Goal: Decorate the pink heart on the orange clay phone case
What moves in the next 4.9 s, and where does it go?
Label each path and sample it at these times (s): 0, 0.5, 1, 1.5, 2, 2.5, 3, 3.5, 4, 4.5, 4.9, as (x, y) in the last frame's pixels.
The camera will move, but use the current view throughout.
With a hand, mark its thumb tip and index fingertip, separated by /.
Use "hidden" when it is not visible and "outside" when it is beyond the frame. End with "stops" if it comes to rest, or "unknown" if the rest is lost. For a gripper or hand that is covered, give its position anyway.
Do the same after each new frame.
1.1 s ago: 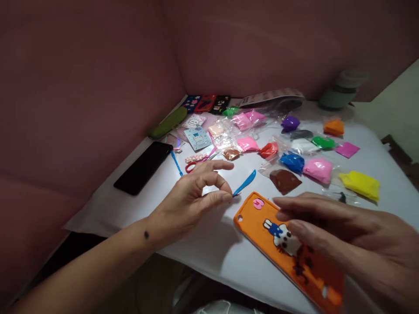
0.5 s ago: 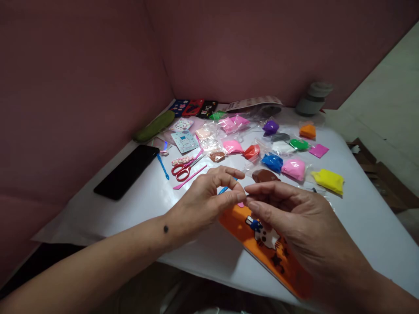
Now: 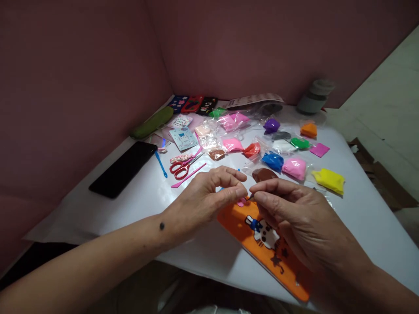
orange clay phone case: (263, 242) (265, 242) (277, 230) (275, 226) (275, 226) (275, 226) (275, 226) (275, 226) (264, 222) (253, 219) (244, 217)
blue plastic clay knife: (222, 190) (222, 190) (222, 190) (222, 190) (226, 182) (228, 183) (222, 180) (221, 174) (223, 181) (213, 170) (219, 178)
thin black clay strip: (250, 197) (283, 196) (278, 203) (271, 213) (275, 202) (272, 202) hidden hidden hidden hidden (248, 212)
left hand: (244, 189)/(245, 203) (225, 220)/(248, 190) (246, 253)/(252, 189) (243, 190)/(247, 177) (223, 184)/(225, 183) (215, 185)/(220, 187) (215, 185)/(216, 187) (233, 182)/(234, 185) (232, 196)/(233, 204) (223, 186)/(213, 195) (240, 210)/(249, 203)
right hand: (256, 194)/(251, 191) (287, 195)/(287, 197) (280, 197)/(279, 200) (272, 205)/(271, 209) (273, 191)/(275, 196) (270, 193)/(273, 199) (267, 196)/(265, 196) (327, 213)/(332, 202) (328, 228)/(336, 217) unknown

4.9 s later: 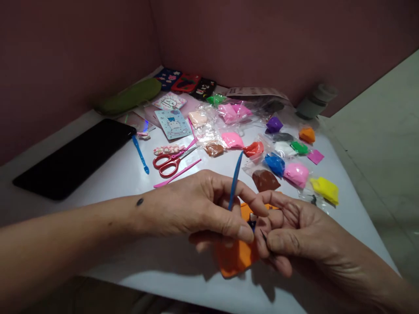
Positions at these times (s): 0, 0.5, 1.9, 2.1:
blue plastic clay knife: (233, 190) (234, 200) (206, 167) (206, 167)
thin black clay strip: (264, 235) (261, 252) (241, 215) (233, 213)
left hand: (261, 238)/(266, 223) (269, 250)/(251, 245) (227, 176)/(210, 194) (227, 176)/(211, 191)
right hand: (258, 244)/(250, 217) (254, 226)/(246, 231) (252, 225)/(253, 229) (240, 220)/(251, 237)

